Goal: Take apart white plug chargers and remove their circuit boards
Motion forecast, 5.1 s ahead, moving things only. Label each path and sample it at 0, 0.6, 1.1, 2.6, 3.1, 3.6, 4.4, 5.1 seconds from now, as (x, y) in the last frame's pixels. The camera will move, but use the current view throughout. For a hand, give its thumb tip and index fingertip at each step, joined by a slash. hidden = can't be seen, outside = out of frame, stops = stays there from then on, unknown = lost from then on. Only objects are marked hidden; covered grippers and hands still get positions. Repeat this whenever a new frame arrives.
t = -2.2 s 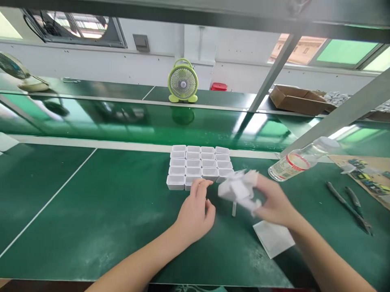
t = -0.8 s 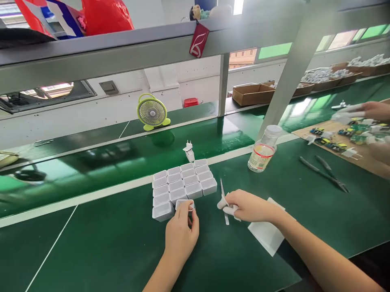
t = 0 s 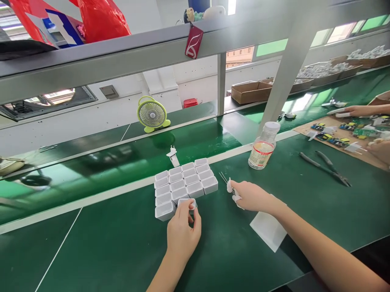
white charger shell: (187, 206) (193, 208) (193, 207) (202, 214) (203, 218) (204, 223) (207, 220) (205, 219)
circuit board with white plug cap: hidden (325, 103) (325, 103) (325, 103) (325, 103) (325, 103) (214, 141) (269, 235)
metal tweezers: (229, 186) (229, 183) (227, 182) hidden hidden (221, 185) stops
left hand: (194, 211)/(195, 203) (202, 212)/(196, 203) (201, 210)/(193, 200) (217, 223)/(199, 199) unknown

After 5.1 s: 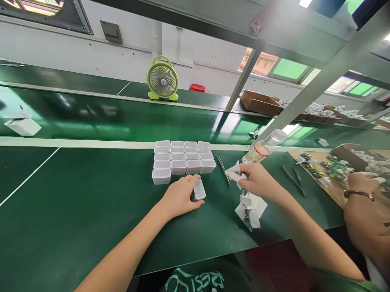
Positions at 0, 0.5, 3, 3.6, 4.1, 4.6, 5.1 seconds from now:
white charger shell: (199, 190) (199, 189) (210, 196) (210, 191) stops
circuit board with white plug cap: (249, 213) (260, 218) (224, 189) (205, 177) (207, 177) (208, 178) (211, 182)
left hand: (202, 201)/(202, 180) (204, 197)/(202, 181) (213, 204)/(216, 180) (214, 201)/(209, 173) (214, 207)/(220, 198) (214, 194)/(207, 180) (214, 201)/(213, 181)
right hand: (238, 179)/(234, 181) (265, 232)/(271, 234) (223, 209)/(220, 178) (216, 198)/(207, 181) (215, 199)/(209, 184) stops

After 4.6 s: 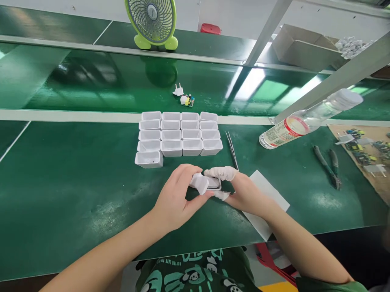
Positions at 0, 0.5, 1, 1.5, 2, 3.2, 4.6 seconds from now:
white charger shell: (211, 183) (212, 182) (207, 181) (250, 178) (209, 178) (217, 183) (209, 181)
circuit board with white plug cap: (200, 183) (208, 189) (210, 184) (289, 175) (213, 177) (207, 186) (200, 181)
metal tweezers: (232, 151) (232, 151) (232, 151) (232, 151) (232, 151) (232, 151) (252, 132)
left hand: (211, 193)/(204, 172) (211, 200)/(211, 177) (209, 198)/(210, 173) (183, 180)/(191, 160) (189, 179)/(198, 164) (210, 200)/(211, 173) (207, 197)/(203, 176)
right hand: (214, 192)/(208, 174) (218, 190)/(209, 175) (217, 190)/(208, 188) (216, 192)/(206, 188) (214, 189)/(205, 180) (220, 190)/(214, 173) (252, 152)/(244, 142)

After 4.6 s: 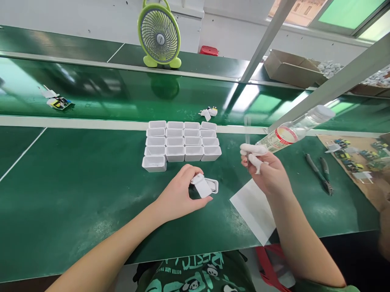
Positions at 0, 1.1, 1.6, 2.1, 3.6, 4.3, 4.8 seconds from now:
circuit board with white plug cap: (208, 113) (208, 113) (208, 113) (208, 113) (112, 107) (155, 110) outside
metal tweezers: (247, 140) (242, 172) (240, 172) (242, 171) (233, 168) (235, 175) (235, 175)
left hand: (208, 198)/(204, 179) (208, 192)/(197, 176) (209, 193)/(198, 177) (209, 194)/(199, 176) (113, 108)/(108, 109) (127, 103)/(129, 108) (216, 275)/(212, 290)
right hand: (248, 156)/(241, 148) (248, 170)/(243, 170) (248, 171)/(242, 172) (250, 168)/(245, 171) (243, 176)/(229, 173) (252, 179)/(244, 162) (229, 201)/(220, 174)

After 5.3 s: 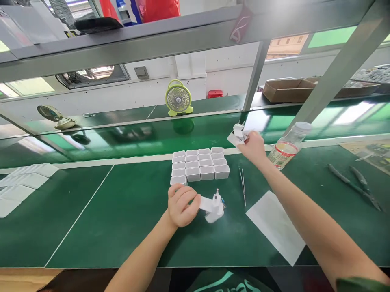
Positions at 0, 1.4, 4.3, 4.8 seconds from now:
white charger shell: (235, 140) (147, 152) stops
circuit board with white plug cap: (239, 130) (129, 153) stops
white charger shell: (178, 182) (178, 180) (219, 214) (219, 213)
circuit board with white plug cap: (213, 207) (228, 203) hidden hidden
left hand: (195, 197)/(200, 200) (193, 182)/(177, 167) (227, 223)/(220, 189) (228, 222)/(219, 189)
right hand: (237, 147)/(239, 141) (240, 215)/(210, 209) unknown

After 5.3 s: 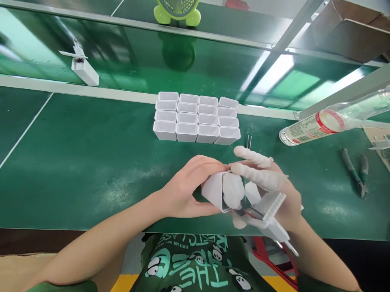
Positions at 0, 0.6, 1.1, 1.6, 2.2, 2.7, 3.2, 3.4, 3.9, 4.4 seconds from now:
white charger shell: (214, 191) (218, 174) (219, 178) (219, 166) (220, 164) (218, 165) (216, 164) (251, 170) (214, 167) (218, 167)
circuit board with white plug cap: (247, 201) (220, 193) (214, 198) (213, 170) (216, 153) (214, 158) (215, 159) (298, 174) (213, 167) (212, 171)
left hand: (229, 215)/(234, 170) (225, 218)/(224, 153) (227, 248)/(236, 165) (225, 198)/(214, 149) (200, 160)/(206, 153) (210, 173)/(223, 171) (202, 163)/(207, 162) (197, 161)/(203, 163) (213, 181)/(218, 154) (214, 184)/(215, 153)
right hand: (232, 216)/(235, 167) (228, 187)/(233, 168) (230, 195)/(230, 190) (220, 176)/(221, 161) (218, 173)/(223, 153) (221, 173)/(217, 159) (221, 174)/(213, 167) (234, 181)/(223, 177) (218, 179)/(212, 166) (226, 173)/(228, 153)

